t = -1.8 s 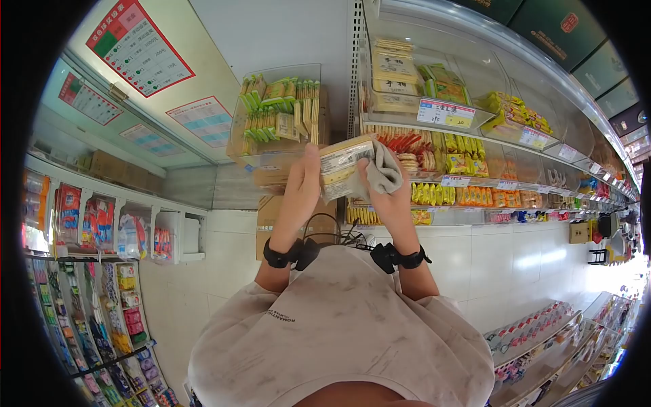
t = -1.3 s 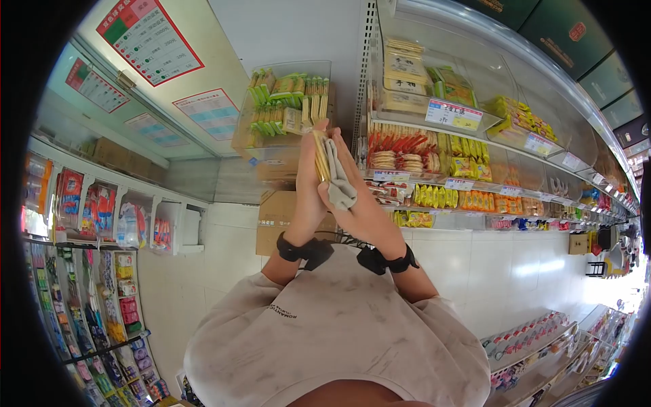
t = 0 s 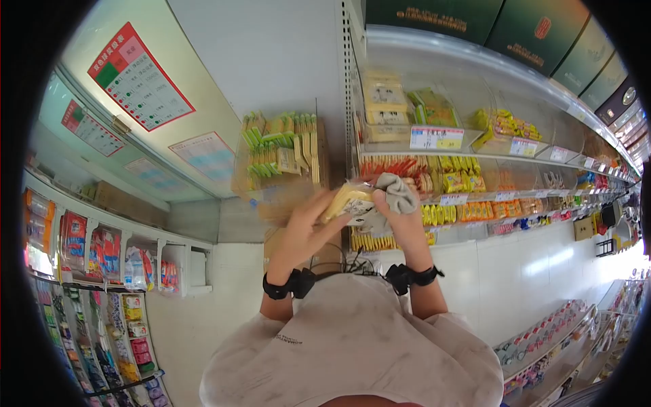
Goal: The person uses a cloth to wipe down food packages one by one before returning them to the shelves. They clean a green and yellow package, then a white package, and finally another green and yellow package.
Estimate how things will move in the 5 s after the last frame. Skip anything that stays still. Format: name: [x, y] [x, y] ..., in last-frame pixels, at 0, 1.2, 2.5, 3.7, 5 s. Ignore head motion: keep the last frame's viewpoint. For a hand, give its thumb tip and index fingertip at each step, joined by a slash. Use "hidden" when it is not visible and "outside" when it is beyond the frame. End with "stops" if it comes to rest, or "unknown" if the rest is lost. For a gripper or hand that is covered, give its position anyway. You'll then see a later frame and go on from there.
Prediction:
grey cloth: [398, 193] [404, 214] [410, 205] [446, 201] [386, 187]
white and cream snack package: [351, 203] [356, 201] [353, 191] [413, 157] [393, 106]
left hand: [346, 214]/[342, 188] [359, 213]/[349, 193] [346, 185]/[349, 175] [392, 184]/[388, 151] [276, 147]/[272, 145]
right hand: [376, 190]/[374, 177] [381, 211]/[376, 196] [389, 202]/[392, 180] [422, 198]/[449, 170] [370, 193]/[370, 176]

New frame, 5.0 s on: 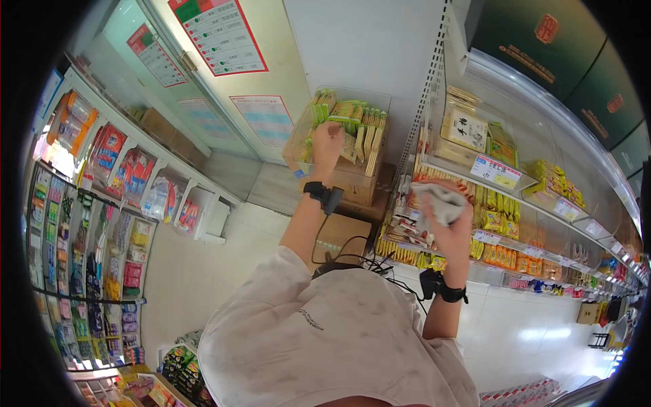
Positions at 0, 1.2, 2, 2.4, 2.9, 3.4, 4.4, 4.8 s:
grey cloth: [440, 201] [393, 192] [429, 198] [422, 208] [422, 206] [427, 202] [429, 205] [446, 209]
green and yellow snack package: hidden [382, 166] [382, 185] [393, 192] [386, 178] [387, 171] [386, 172] [415, 201]
left hand: [341, 129]/[339, 127] [363, 179]/[357, 164] [369, 166]/[393, 170] [382, 175]/[397, 179] [378, 167]/[388, 166] [372, 162]/[381, 161] [376, 168]/[379, 161] [412, 202]/[409, 181]
right hand: [425, 201]/[429, 186] [382, 185]/[387, 174] [418, 196]/[427, 184] [403, 196]/[409, 191] [405, 201]/[408, 191] [416, 195]/[417, 186] [414, 198]/[418, 190] [434, 199]/[430, 191]

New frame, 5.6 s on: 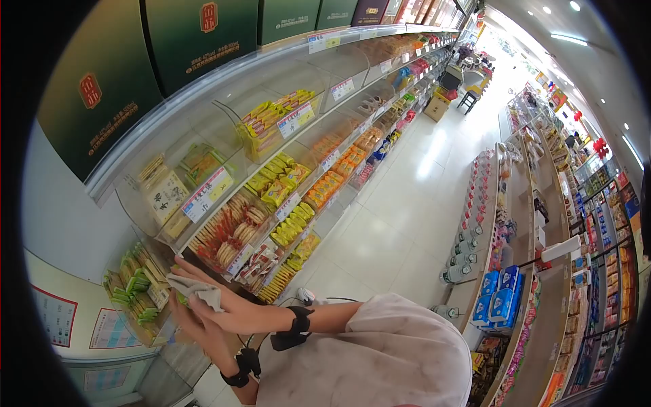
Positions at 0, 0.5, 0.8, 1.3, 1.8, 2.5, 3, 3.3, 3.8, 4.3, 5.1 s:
grey cloth: [198, 292] [219, 276] [198, 319] [194, 295] [218, 274] [233, 256] [224, 263] [241, 233] [237, 192] [226, 184] [213, 186]
green and yellow snack package: [181, 298] [206, 265] [196, 292] [199, 280] [203, 269] [205, 267] [201, 267] [204, 230] [201, 171] [189, 165] [197, 166]
left hand: [190, 298]/[178, 285] [173, 304]/[161, 293] [154, 312]/[173, 284] [182, 306]/[181, 280] [175, 308]/[173, 291] [187, 307]/[170, 296] [186, 305]/[169, 286] [184, 275]/[156, 256] [192, 223]/[175, 205] [187, 209]/[177, 187] [196, 210]/[188, 185]
right hand: [192, 300]/[175, 273] [200, 292]/[193, 275] [190, 326]/[165, 304] [183, 293]/[168, 279] [203, 281]/[201, 272] [215, 262]/[213, 253] [205, 274]/[209, 266] [215, 240]/[220, 229] [212, 199]/[217, 179] [219, 192]/[226, 161] [217, 201]/[211, 172]

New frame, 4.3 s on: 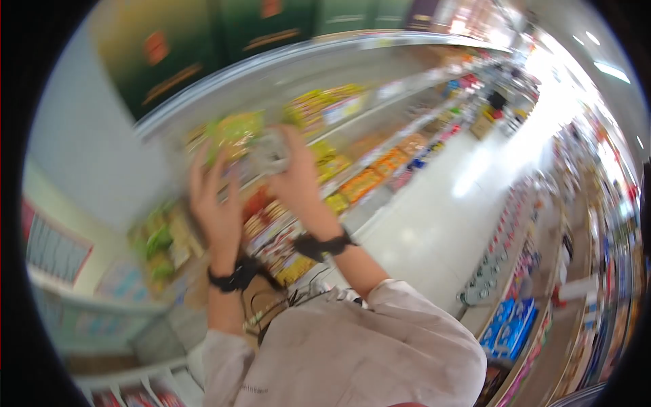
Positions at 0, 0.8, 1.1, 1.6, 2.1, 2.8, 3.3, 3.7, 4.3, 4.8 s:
grey cloth: [269, 153] [255, 154] [279, 211] [233, 266] [238, 258] [212, 250] [230, 240] [239, 232] [246, 228] [231, 240]
green and yellow snack package: hidden hidden hidden hidden [151, 228] [194, 232] [201, 248] [204, 247] [214, 240] [200, 241]
left hand: [228, 168]/[223, 145] [236, 172]/[232, 148] [190, 228]/[194, 223] [156, 253]/[147, 247] [155, 231]/[146, 223] [203, 278]/[191, 246] [187, 250]/[193, 245] [190, 252]/[195, 243] [211, 249]/[202, 240] [192, 253]/[189, 252]
right hand: [261, 159]/[272, 132] [256, 168]/[256, 140] [288, 189]/[280, 198] [224, 274]/[225, 265] [227, 261]/[230, 256] [197, 252]/[195, 251] [211, 248]/[214, 243] [219, 241]/[222, 233] [232, 223]/[238, 229] [218, 243]/[218, 239]

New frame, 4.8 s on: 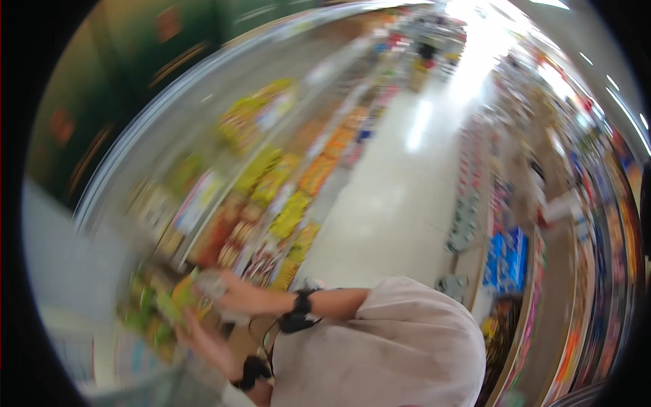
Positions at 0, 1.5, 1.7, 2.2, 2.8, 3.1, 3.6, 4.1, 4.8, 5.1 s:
grey cloth: [211, 286] [191, 298] [200, 284] [206, 293] [195, 311] [196, 302] [192, 301] [202, 257] stops
green and yellow snack package: [183, 298] [190, 319] [185, 318] [178, 297] [196, 314] [208, 324] [181, 344] [178, 320] [182, 301] [177, 304]
left hand: [181, 313]/[178, 311] [191, 313]/[198, 311] [179, 326]/[177, 309] [166, 324]/[168, 303] [182, 315]/[204, 302] [210, 312]/[212, 308] [161, 350]/[162, 325] [170, 336]/[186, 338] [182, 317]/[181, 308] [175, 317]/[181, 313]
right hand: [200, 295]/[198, 289] [179, 309]/[170, 307] [184, 277]/[172, 273] [190, 311]/[177, 293] [180, 321]/[161, 303] [180, 308]/[170, 300] [192, 319]/[186, 305] [196, 272]/[197, 266] [194, 274]/[198, 276] [196, 274]/[200, 274]

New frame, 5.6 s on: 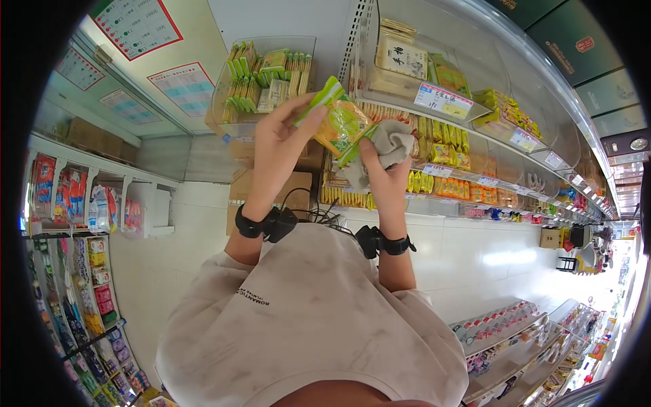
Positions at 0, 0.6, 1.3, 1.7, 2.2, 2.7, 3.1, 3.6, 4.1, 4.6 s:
grey cloth: [388, 146] [407, 156] [443, 172] [462, 178] [470, 179] [512, 173] [490, 129] [496, 107] [471, 134] [364, 157]
green and yellow snack package: [337, 121] [362, 152] [384, 167] [414, 180] [428, 152] [440, 126] [468, 86] [464, 75] stops
left hand: [320, 116]/[319, 99] [365, 151]/[354, 112] [399, 172]/[395, 118] [424, 183]/[440, 154] [430, 173]/[436, 145] [430, 147]/[428, 110] [454, 118]/[456, 72] [459, 98]/[465, 71] [289, 76]/[292, 74] [280, 98]/[271, 99]
right hand: [363, 144]/[367, 139] [385, 159]/[387, 144] [427, 186]/[433, 157] [452, 183]/[460, 170] [451, 195]/[480, 158] [495, 171]/[498, 163] [477, 128]/[492, 116] [484, 105]/[518, 90] [454, 137]/[460, 127] [357, 165]/[363, 143]

